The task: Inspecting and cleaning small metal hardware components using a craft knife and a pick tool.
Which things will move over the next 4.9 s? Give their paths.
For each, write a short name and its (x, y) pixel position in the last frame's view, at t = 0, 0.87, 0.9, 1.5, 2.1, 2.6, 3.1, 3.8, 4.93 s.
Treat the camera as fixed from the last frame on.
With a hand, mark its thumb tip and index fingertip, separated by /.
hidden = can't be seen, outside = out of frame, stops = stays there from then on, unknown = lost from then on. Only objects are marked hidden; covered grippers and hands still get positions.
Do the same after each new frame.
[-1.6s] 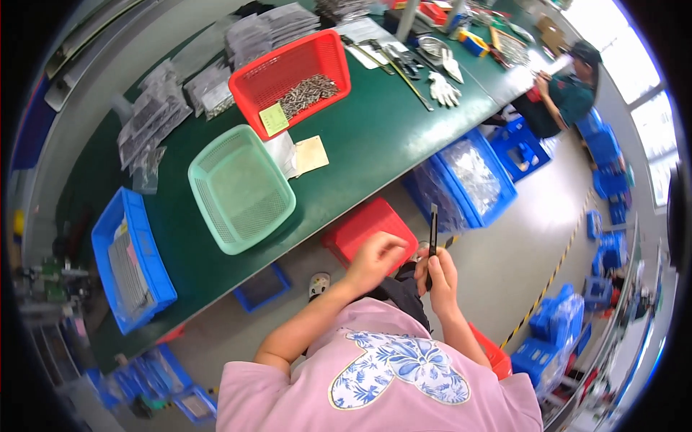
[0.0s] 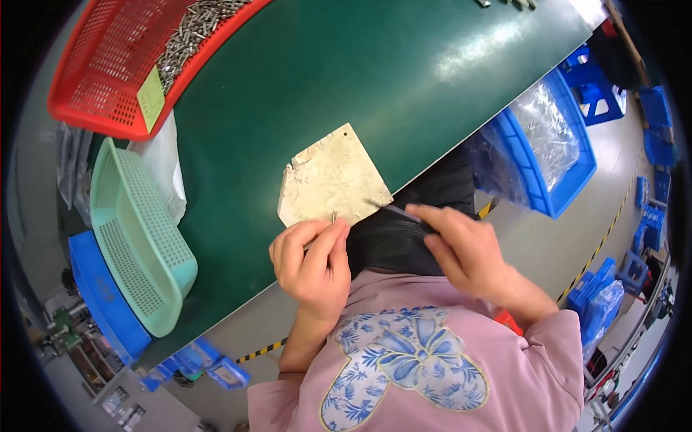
black craft knife: (402, 214) (385, 237) (384, 236) (337, 214) (366, 200) (391, 227) (372, 245) (367, 253) (367, 254)
small metal pin: (334, 218) (328, 233) (328, 233) (336, 260) (343, 258) (337, 246) (332, 237) stops
left hand: (343, 230)/(341, 223) (331, 244)/(330, 231) (331, 243)/(329, 230) (336, 255)/(325, 250) (340, 252)/(326, 248) (328, 237)/(328, 214) (327, 247)/(327, 235) stops
right hand: (428, 239)/(417, 219) (413, 258)/(413, 239) (411, 258)/(413, 239) (350, 255)/(346, 255) (358, 257)/(356, 252) (415, 248)/(407, 232) (406, 262)/(394, 236) (416, 272)/(384, 234) (417, 275)/(382, 237)

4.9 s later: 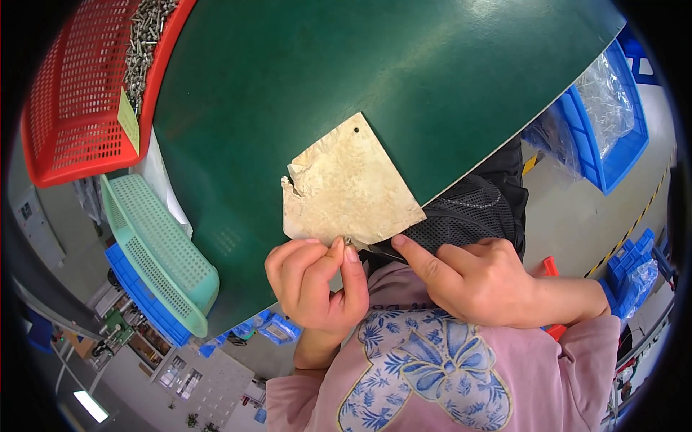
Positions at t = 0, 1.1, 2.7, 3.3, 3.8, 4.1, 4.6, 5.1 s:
black craft knife: (389, 255) (389, 258) (387, 257) (386, 258) (412, 235) (328, 221) (338, 214) (345, 217)
small metal pin: (348, 242) (350, 245) (348, 245) (347, 245) (344, 241) (329, 273) (335, 267) (343, 274)
left hand: (345, 248)/(342, 244) (347, 253)/(345, 248) (347, 250)/(341, 252) (346, 251)/(344, 250) (340, 246)/(331, 247) (330, 268)/(320, 263) (336, 266)/(329, 262) (344, 270)/(336, 266)
right hand: (447, 275)/(405, 239) (429, 284)/(409, 244) (435, 284)/(409, 244) (433, 286)/(406, 246) (423, 262)/(415, 228) (338, 264)/(357, 272) (343, 261)/(350, 266) (355, 277)/(355, 274)

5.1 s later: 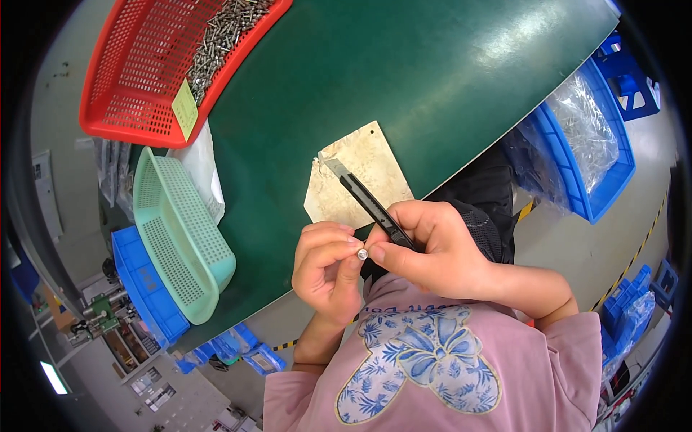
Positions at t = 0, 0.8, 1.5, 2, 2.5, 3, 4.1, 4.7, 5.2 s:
black craft knife: (370, 204) (369, 202) (378, 204) (386, 180) (338, 70) (306, 67) (299, 63) stops
small metal pin: (362, 254) (364, 253) (367, 252) (258, 213) hidden hidden hidden hidden hidden
left hand: (362, 252)/(355, 250) (365, 250)/(357, 244) (367, 247)/(360, 244) (249, 216)/(240, 218) (201, 70)/(200, 70) (218, 75)/(213, 76) (293, 155)/(280, 151) stops
right hand: (373, 252)/(372, 253) (372, 250)/(374, 250) (375, 249)/(377, 250) (397, 207)/(394, 183) (348, 85)/(342, 64) (319, 65)/(311, 52) (297, 147)/(301, 147) (301, 148)/(301, 147) (303, 153)/(303, 149)

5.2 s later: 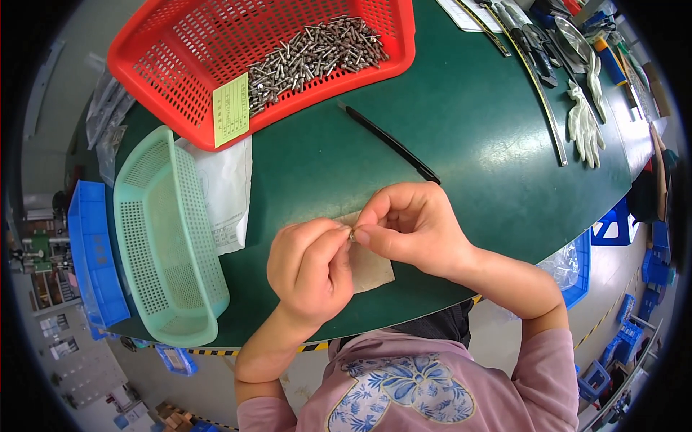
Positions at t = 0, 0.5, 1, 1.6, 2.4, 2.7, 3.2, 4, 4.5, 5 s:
black craft knife: (390, 144) (390, 144) (390, 144) (390, 144) (390, 144) (390, 144) (390, 144) (390, 144) (363, 127) (465, 102)
small metal pin: (353, 234) (357, 216) (359, 232) (360, 244) (359, 245) (359, 253) (361, 252) (356, 247) (171, 260) (171, 260)
left hand: (342, 233)/(342, 229) (350, 232)/(340, 218) (343, 242)/(350, 236) (342, 260)/(353, 253) (347, 262)/(352, 254) (348, 267)/(352, 254) (349, 266)/(358, 252) (340, 257)/(356, 252) (174, 274)/(160, 272) (266, 88)/(256, 82)
right hand: (360, 237)/(361, 233) (364, 228)/(371, 215) (361, 245)/(362, 221) (359, 269)/(355, 224) (359, 265)/(357, 227) (359, 263)/(356, 236) (361, 262)/(358, 243) (358, 257)/(359, 233) (393, 164)/(392, 152) (483, 123)/(483, 115)

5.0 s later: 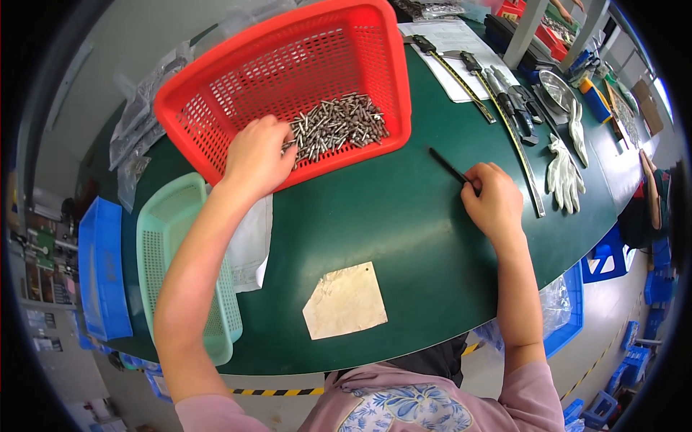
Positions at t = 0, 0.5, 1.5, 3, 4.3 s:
black craft knife: (452, 170) (457, 171) (470, 176) stops
red plastic basket of metal pins: (292, 95) (293, 99) (300, 155) stops
left hand: (287, 153)/(279, 146) (298, 294)/(275, 267) (314, 224)/(314, 217) (335, 302)/(320, 294) (339, 303)/(324, 299)
right hand: (467, 186)/(468, 179) (398, 115)/(402, 106) (366, 205)/(355, 202) (348, 296)/(349, 290) (351, 297)/(350, 296)

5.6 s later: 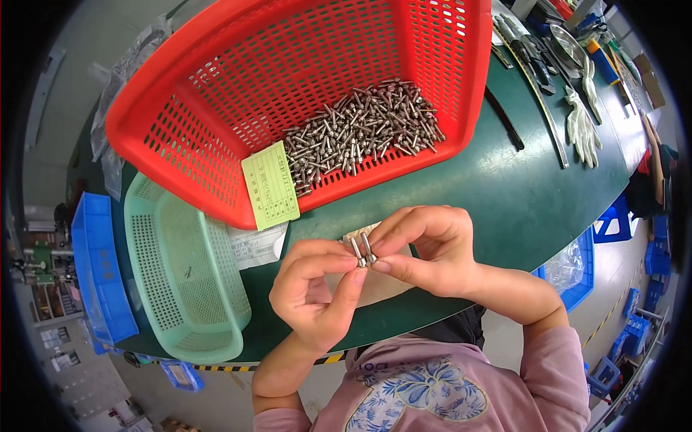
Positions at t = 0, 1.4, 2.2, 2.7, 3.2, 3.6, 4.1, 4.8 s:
pair of small metal pins: (363, 249) (361, 248) (364, 252) (361, 242) (362, 242) (356, 243) (198, 293) (186, 297)
yellow-green paper label: (270, 186) (270, 186) (270, 186) (270, 186) (270, 186) (270, 186) (270, 186) (355, 60)
left hand: (361, 272)/(348, 261) (360, 268)/(348, 260) (365, 270)/(346, 261) (348, 261)/(344, 245) (345, 259)/(347, 243) (351, 260)/(338, 243) (189, 302)/(176, 295) (313, 229)/(299, 222)
right hand: (380, 266)/(381, 252) (378, 263)/(379, 250) (377, 262)/(379, 255) (378, 255)/(381, 248) (377, 254)/(380, 248) (373, 255)/(373, 250) (374, 231)/(367, 229) (395, 81)/(391, 72)

